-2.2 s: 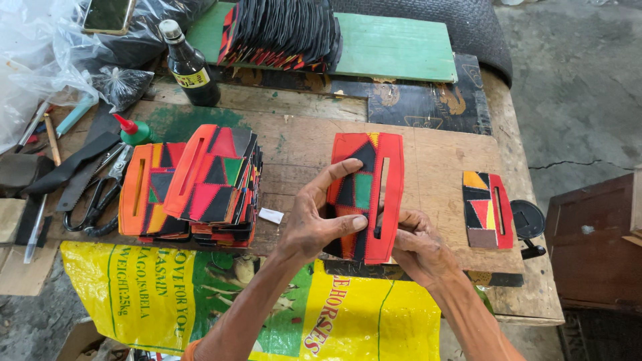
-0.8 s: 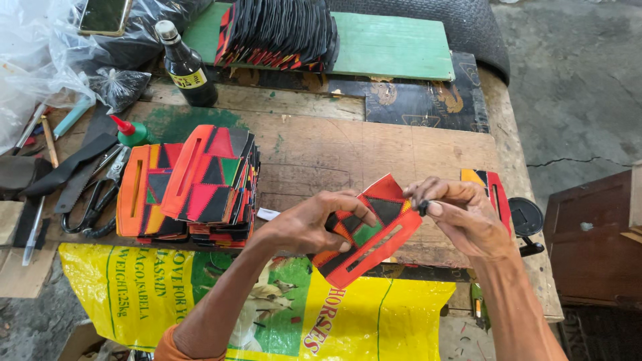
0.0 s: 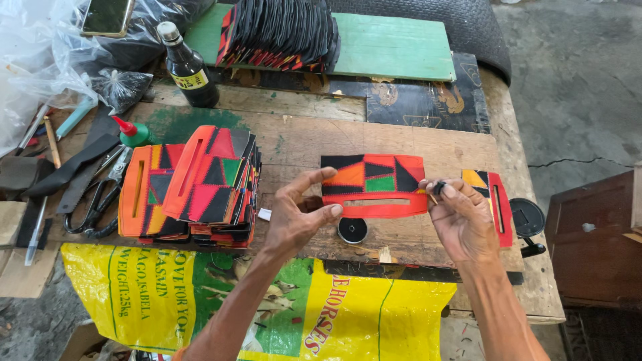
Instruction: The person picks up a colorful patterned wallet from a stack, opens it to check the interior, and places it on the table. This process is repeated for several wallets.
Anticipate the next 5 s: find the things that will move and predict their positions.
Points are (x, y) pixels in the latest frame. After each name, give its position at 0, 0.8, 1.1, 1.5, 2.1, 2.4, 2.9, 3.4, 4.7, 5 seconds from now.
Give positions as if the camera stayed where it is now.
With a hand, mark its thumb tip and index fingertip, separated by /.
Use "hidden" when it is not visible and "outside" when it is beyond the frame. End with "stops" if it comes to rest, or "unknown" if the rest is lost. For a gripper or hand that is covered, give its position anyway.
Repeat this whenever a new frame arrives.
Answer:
red patchwork wallet panel with green square: (374, 187) (425, 218) (430, 224) (433, 237) (432, 242) (420, 247) (416, 244) (411, 246) (407, 245) (404, 242)
left hand: (342, 211)/(332, 170) (361, 228)/(366, 179) (365, 233)/(372, 183) (366, 240)/(378, 186) (365, 228)/(369, 193) (365, 227)/(374, 194) (374, 235)/(379, 191) (372, 235)/(379, 188) (370, 236)/(381, 184) (370, 224)/(372, 182)
right hand: (448, 192)/(447, 189) (424, 206)/(420, 204) (439, 212)/(433, 209) (445, 216)/(436, 211) (442, 227)/(427, 220) (435, 233)/(419, 226) (422, 222)/(402, 218) (415, 226)/(396, 221) (412, 216)/(393, 210) (409, 220)/(390, 213)

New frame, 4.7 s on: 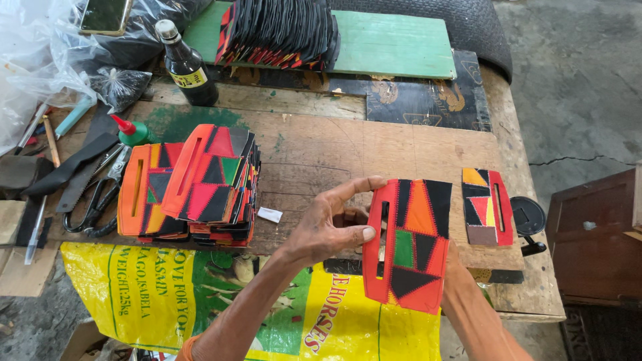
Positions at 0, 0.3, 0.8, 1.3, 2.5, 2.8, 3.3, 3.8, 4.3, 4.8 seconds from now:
red patchwork wallet panel with green square: (408, 245) (405, 242) (409, 235) (415, 236) (417, 221) (417, 229) (423, 223) (431, 235) (436, 244) (437, 239)
left hand: (371, 235)/(382, 183) (371, 223)/(373, 181) (375, 245)/(377, 185) (377, 258)/(379, 184) (373, 254)/(381, 168) (374, 258)/(385, 170) (369, 242)/(387, 183) (366, 244)/(401, 189) (376, 229)/(385, 193) (372, 231)/(362, 214)
right hand: (412, 216)/(393, 209) (410, 219)/(391, 213) (410, 220)/(392, 212) (412, 222)/(395, 214) (421, 227)/(406, 215) (417, 227)/(403, 212) (402, 236)/(405, 203) (417, 228)/(405, 206) (441, 218)/(431, 201) (428, 217)/(420, 202)

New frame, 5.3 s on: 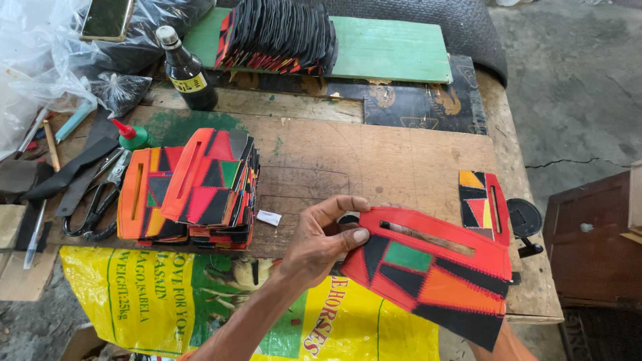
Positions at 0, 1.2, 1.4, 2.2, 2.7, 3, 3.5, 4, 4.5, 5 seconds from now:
red patchwork wallet panel with green square: (429, 273) (431, 197) (451, 157) (475, 195) (471, 193) (468, 204) stops
orange-edged patchwork wallet panel with green triangle: (204, 176) (204, 176) (204, 176) (204, 176) (204, 176) (204, 176) (204, 176) (204, 176) (216, 179) (259, 129)
small black sponge dauber: hidden (495, 224) (549, 243) (541, 239) (539, 240) (553, 239) (424, 203) (383, 212) (367, 217) (354, 222)
left hand: (366, 235)/(366, 209) (392, 178)/(383, 160) (446, 153)/(441, 134) (482, 241)/(490, 236) (481, 242)/(489, 237) (449, 232)/(455, 216) (153, 175)/(148, 144) (224, 152)/(214, 118) (231, 151)/(254, 112) (225, 93)/(230, 91)
right hand: (447, 259)/(436, 242) (503, 230)/(503, 220) (538, 239)/(533, 237) (543, 246)/(544, 248) (542, 248)/(543, 249) (558, 242)/(555, 242) (433, 206)/(432, 200) (389, 212)/(389, 210) (367, 221)/(371, 215) (359, 227)/(355, 224)

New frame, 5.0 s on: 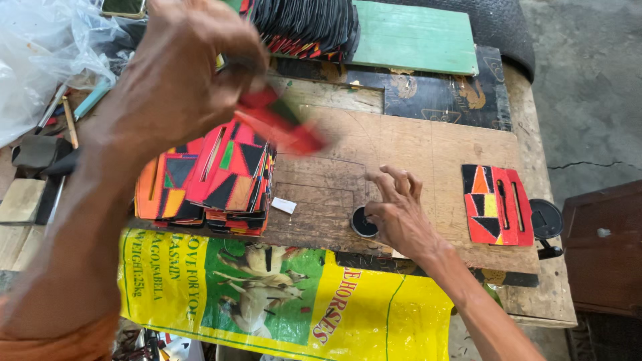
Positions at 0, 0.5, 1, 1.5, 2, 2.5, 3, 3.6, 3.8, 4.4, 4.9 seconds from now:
orange-edged patchwork wallet panel with green triangle: (279, 118) (351, 155) (354, 159) (355, 160) (361, 153) (347, 152) (346, 155) (368, 208) (367, 213) stops
left hand: (243, 79)/(249, 77) (308, 148)/(310, 121) (317, 128)/(316, 125) (352, 164)/(324, 141) (345, 151)/(340, 142) (340, 162)/(339, 143) (341, 173)/(331, 141) (359, 226)/(356, 186) (356, 229)/(354, 190) stops
right hand: (373, 222)/(369, 219) (376, 221)/(372, 219) (375, 221)/(369, 217) (377, 221)/(371, 221) (373, 219)/(369, 219) (370, 226)/(367, 222) (379, 225)/(378, 219) (404, 194)/(393, 185) (403, 193)/(392, 186) (403, 198)/(393, 190) (399, 206)/(389, 198)

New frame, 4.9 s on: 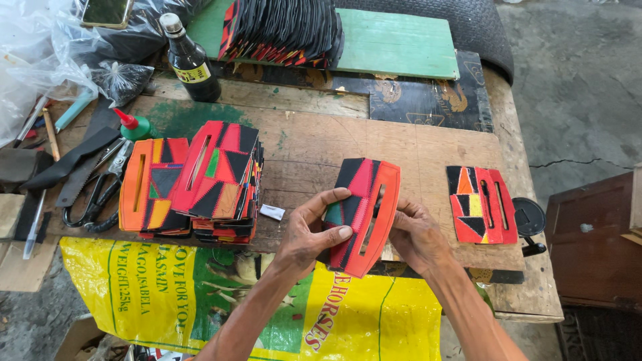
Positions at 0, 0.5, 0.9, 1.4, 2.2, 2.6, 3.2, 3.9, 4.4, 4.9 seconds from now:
orange-edged patchwork wallet panel with green triangle: (361, 217) (362, 210) (365, 206) (368, 195) (391, 191) (382, 180) (370, 203) (370, 175) (402, 233) (406, 237)
small black sponge dauber: hidden hidden hidden hidden hidden hidden (472, 211) (415, 205) hidden hidden
left hand: (350, 232)/(347, 194) (352, 227)/(348, 187) (355, 225)/(350, 184) (359, 225)/(352, 172) (368, 232)/(373, 182) (343, 205)/(339, 183) (337, 197)/(349, 175) (338, 180)/(333, 158) (362, 225)/(371, 188) (367, 225)/(367, 183)
right hand: (390, 207)/(380, 200) (388, 216)/(378, 209) (386, 223)/(377, 213) (387, 229)/(378, 217) (397, 235)/(384, 211) (427, 203)/(413, 186) (478, 218)/(471, 212) (425, 212)/(423, 208) (423, 206)/(425, 202) (403, 216)/(401, 212)

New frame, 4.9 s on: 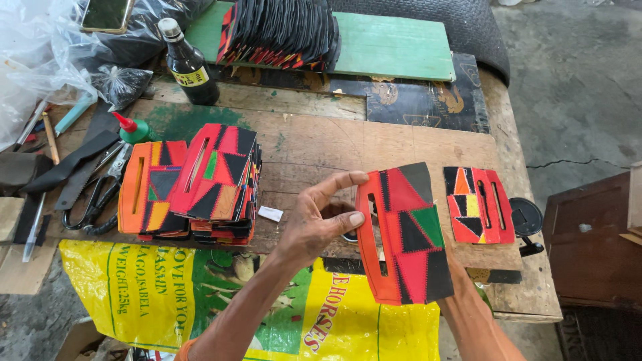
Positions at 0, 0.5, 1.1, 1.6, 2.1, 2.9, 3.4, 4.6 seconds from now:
left hand: (363, 222)/(364, 181) (362, 222)/(365, 182) (363, 222)/(366, 183) (362, 226)/(367, 185) (364, 226)/(371, 185) (364, 229)/(370, 187) (367, 228)/(375, 186) (361, 239)/(367, 192)

